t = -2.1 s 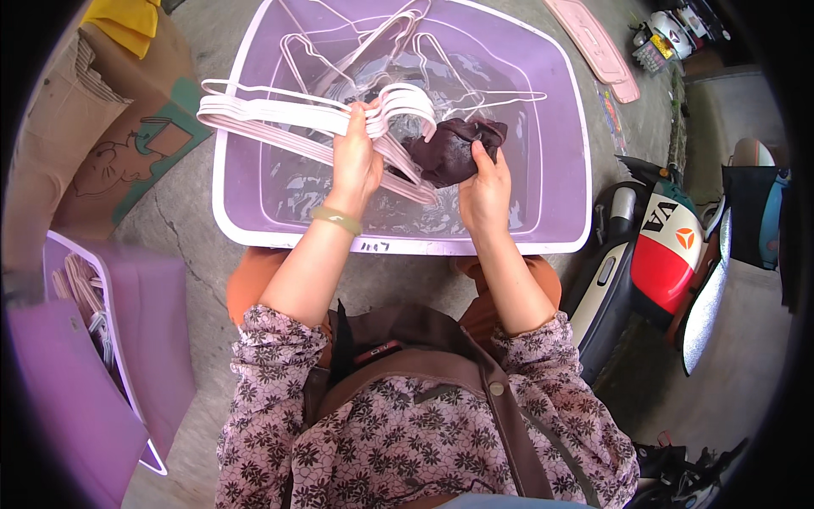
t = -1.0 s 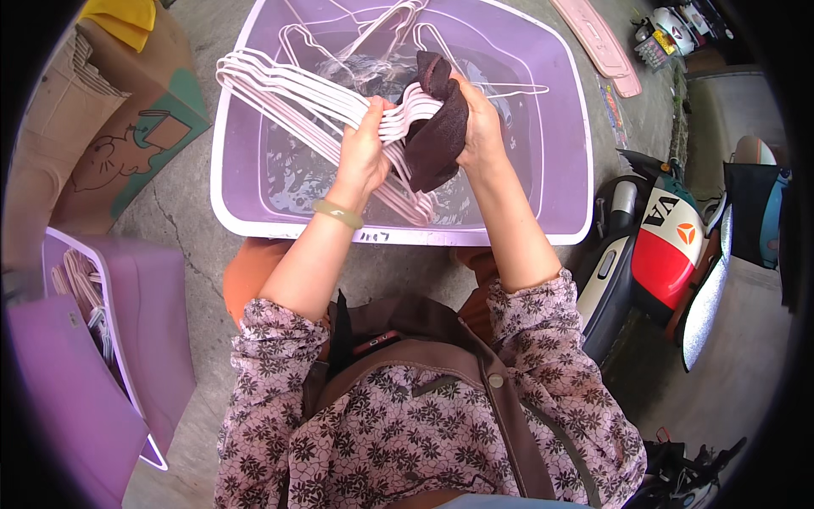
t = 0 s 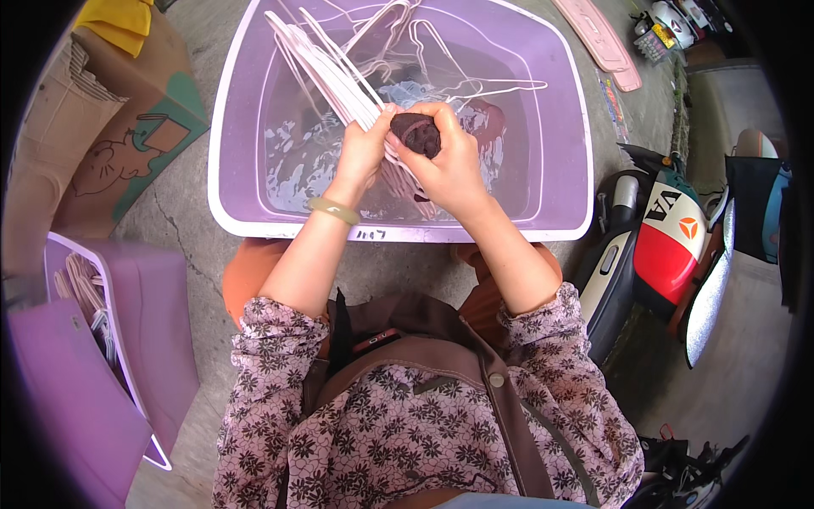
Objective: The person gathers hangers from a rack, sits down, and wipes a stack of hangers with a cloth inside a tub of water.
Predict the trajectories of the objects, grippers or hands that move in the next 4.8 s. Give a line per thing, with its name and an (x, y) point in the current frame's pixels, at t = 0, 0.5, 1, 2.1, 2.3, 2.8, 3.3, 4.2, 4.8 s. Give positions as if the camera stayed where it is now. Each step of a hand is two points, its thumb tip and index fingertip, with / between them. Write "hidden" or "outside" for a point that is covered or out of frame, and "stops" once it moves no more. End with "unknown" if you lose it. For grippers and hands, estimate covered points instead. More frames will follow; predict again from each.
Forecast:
stack of pale pink hangers: (346, 95) (345, 99) (354, 103) (387, 140) (399, 129) (391, 118) (374, 101) (328, 103) (301, 121)
dark brown cloth: (416, 134) (434, 168) (427, 115) (383, 52) (379, 105) (375, 81) (396, 106) (425, 188) (394, 128)
left hand: (389, 107)/(399, 110) (382, 111)/(402, 102) (382, 127)/(393, 115) (418, 169)/(413, 179) (416, 164)/(409, 176) (411, 151)/(402, 175) (399, 119)/(389, 152) (321, 62)/(340, 74) (337, 84)/(352, 83)
right hand: (397, 137)/(411, 118) (408, 148)/(414, 137) (443, 90)/(413, 89) outside (420, 53)/(388, 64) (389, 46)/(397, 14) (372, 110)/(368, 108) (425, 165)/(421, 172) (394, 116)/(385, 113)

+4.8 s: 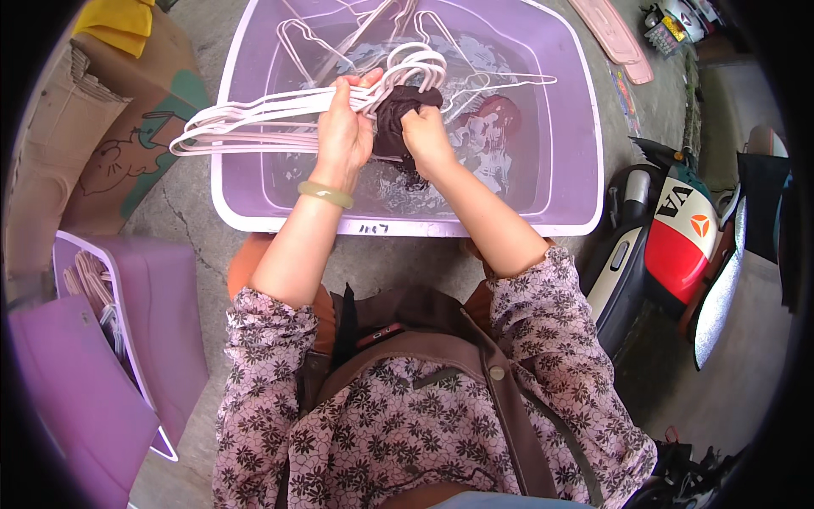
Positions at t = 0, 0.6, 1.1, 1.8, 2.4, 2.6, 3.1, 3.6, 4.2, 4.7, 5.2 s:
stack of pale pink hangers: (305, 115) (319, 102) (310, 108) (297, 93) (375, 90) (375, 112) (402, 109) (352, 104) (330, 104) (348, 111) (314, 101)
dark brown cloth: (401, 121) (429, 183) (407, 136) (407, 162) (415, 92) (372, 70) outside (400, 150) (442, 158) (423, 187) (432, 164)
left hand: (342, 77)/(357, 76) (344, 73)/(347, 61) (320, 73)/(337, 62) (301, 63)/(335, 57) (394, 96)/(384, 77) (404, 116)/(411, 102) (421, 125)/(415, 158) (345, 78)/(359, 124) (293, 53)/(323, 85) (321, 64)/(349, 105) (297, 59)/(322, 80)
right hand: (400, 108)/(392, 105) (445, 167)/(444, 160) (438, 101)/(424, 92) (450, 122)/(453, 114) (426, 80)/(411, 66) (366, 83)/(352, 58) outside (387, 119)/(377, 138) (435, 131)/(431, 132) (386, 160)/(386, 166) (445, 177)/(449, 161)

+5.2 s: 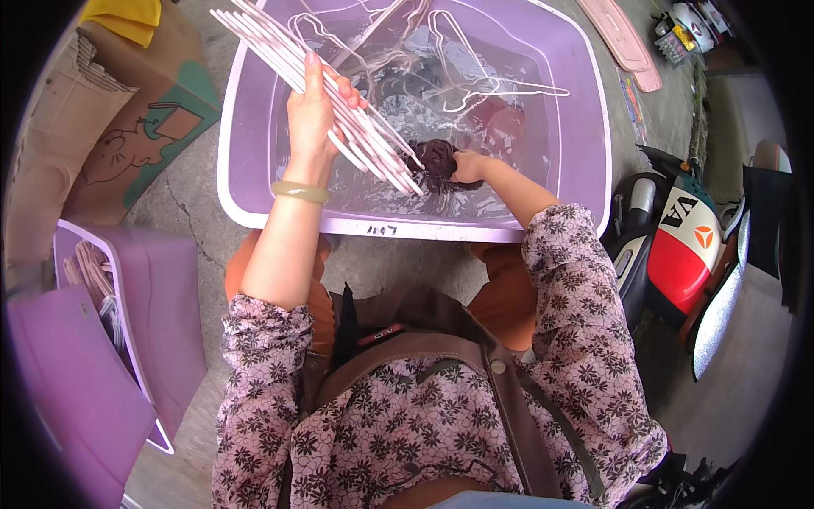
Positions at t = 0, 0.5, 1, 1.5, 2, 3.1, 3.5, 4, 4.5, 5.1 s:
stack of pale pink hangers: (324, 99) (289, 107) (282, 95) (320, 107) (296, 88) (167, 151) (177, 169) (179, 168) (177, 189) (177, 189)
dark brown cloth: (439, 165) (430, 126) (417, 197) stops
left hand: (308, 56)/(333, 78) (298, 76)/(311, 75) (257, 60)/(274, 54) (358, 65)/(356, 60) (374, 66)/(373, 60) (212, 133)/(215, 127) (215, 150)/(216, 141) (220, 150)/(233, 150) (355, 155)/(340, 160) (369, 198)/(357, 167)
right hand: (451, 179)/(455, 163) (431, 105)/(429, 91) (452, 141)/(465, 121) (440, 38)/(404, 37) (480, 65)/(445, 59) (269, 109)/(260, 115) (236, 138)/(261, 121) (241, 152)/(274, 130) (348, 168)/(357, 153) (357, 71)/(364, 48)

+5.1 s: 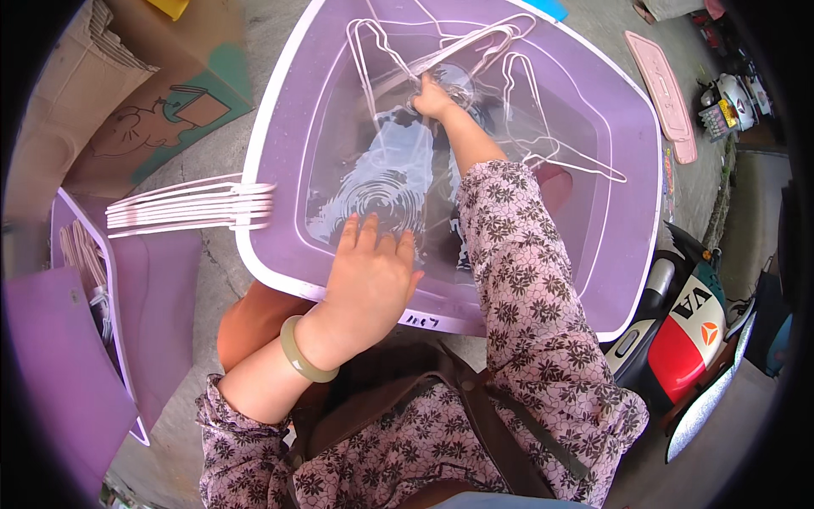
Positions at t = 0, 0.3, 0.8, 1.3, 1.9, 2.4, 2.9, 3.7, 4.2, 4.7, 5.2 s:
bunch of pale pink hangers: (388, 70) (371, 112) (486, 184) (466, 151) (440, 199) (459, 279) (429, 258) (430, 271) (446, 277) (448, 248) (463, 272)
pale pink wire hanger: (544, 131) (544, 131) (544, 131) (540, 140) (490, 196) (456, 213) (430, 223) (430, 237) (449, 242) hidden hidden
pale pink wire hanger: hidden hidden hidden hidden hidden hidden hidden (574, 170) (674, 226) (707, 283) (580, 252)
left hand: (414, 274)/(406, 235) (407, 239)/(410, 192) (406, 225)/(414, 203) (403, 202)/(407, 205) (423, 178)/(426, 186) (458, 227)/(460, 219) (377, 138)/(398, 141) (393, 162)/(413, 157) (406, 166)/(419, 169) (432, 167)/(434, 159) (431, 160)/(464, 172)
right hand: (411, 95)/(423, 70) (386, 121)/(392, 122) (436, 198)/(428, 185) (519, 166)/(522, 151) (534, 141)/(511, 136) (462, 115)/(441, 126) (502, 128)/(503, 119) (582, 151)/(583, 140) (724, 179)/(724, 156) unknown

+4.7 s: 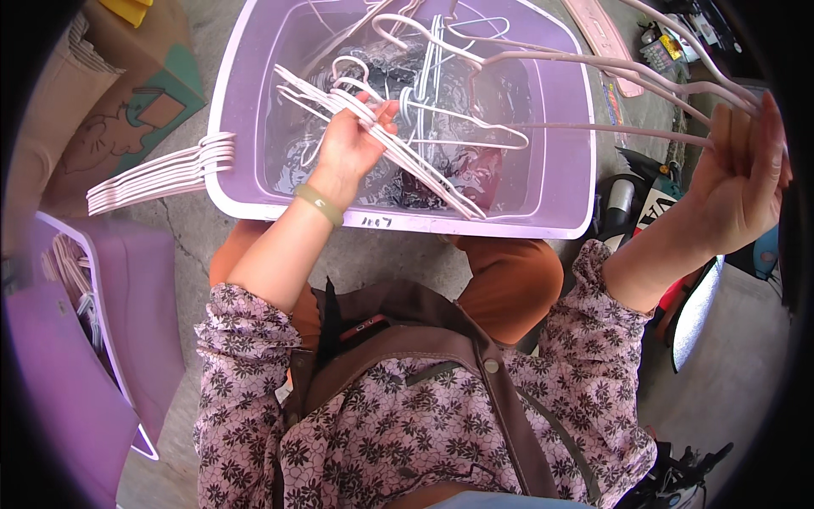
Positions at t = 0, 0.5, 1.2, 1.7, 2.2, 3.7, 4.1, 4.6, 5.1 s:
bunch of pale pink hangers: (382, 137) (393, 143) (383, 137) (387, 145) (375, 151) (310, 116) (305, 122) (298, 119) (303, 128)
pale pink wire hanger: (598, 83) (471, 85) (423, 123) (405, 149) hidden hidden hidden hidden hidden
pale pink wire hanger: (439, 125) hidden hidden (415, 141) (425, 130) (338, 157) (337, 165) stops
pale pink wire hanger: hidden hidden hidden hidden hidden hidden hidden (391, 104) (457, 43)
left hand: (368, 99)/(369, 94) (364, 89)/(395, 96) (322, 74)/(353, 77) (351, 90)/(369, 83) (335, 98)/(354, 90) (283, 57)/(317, 44) (263, 69)/(289, 52) (258, 72)/(270, 63) (263, 76)/(269, 70)

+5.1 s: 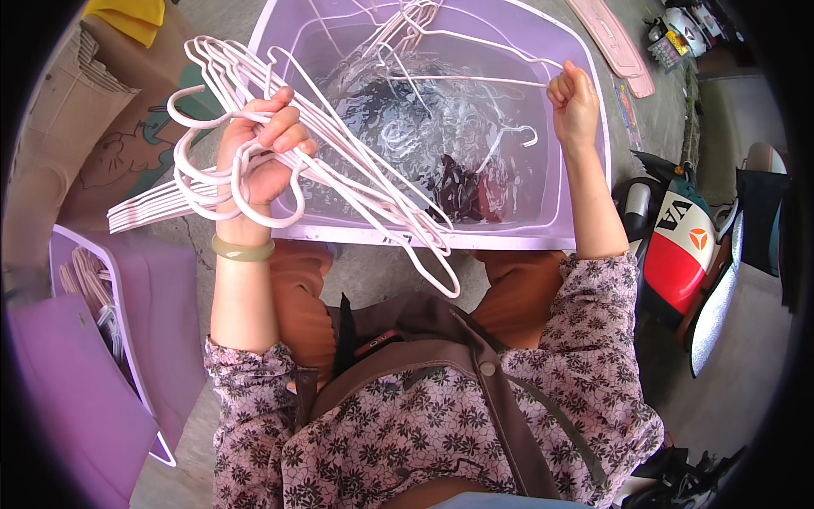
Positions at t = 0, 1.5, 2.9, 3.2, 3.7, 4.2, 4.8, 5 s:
dark brown cloth: (452, 191) (452, 191) (452, 191) (452, 191) (420, 200) (456, 171) (464, 185) (481, 203)
bunch of pale pink hangers: (318, 153) (405, 133) (405, 136) (397, 125) (381, 124) (371, 103) (377, 115) (369, 99)
pale pink wire hanger: (464, 57) (464, 118) (424, 139) hidden hidden hidden hidden hidden
left hand: (275, 102)/(281, 97) (352, 66)/(376, 60) (378, 77)/(405, 68) (357, 65)/(379, 61) (370, 82)/(383, 71) (385, 90)/(403, 82) (388, 93)/(410, 90) (381, 77)/(402, 72)
right hand: (569, 63)/(574, 87) (565, 150)/(553, 166) (488, 94)/(484, 84) (457, 208)/(442, 189) (438, 193)/(434, 188) (430, 141)/(431, 126) (426, 141)/(429, 127) (441, 157)/(446, 144)

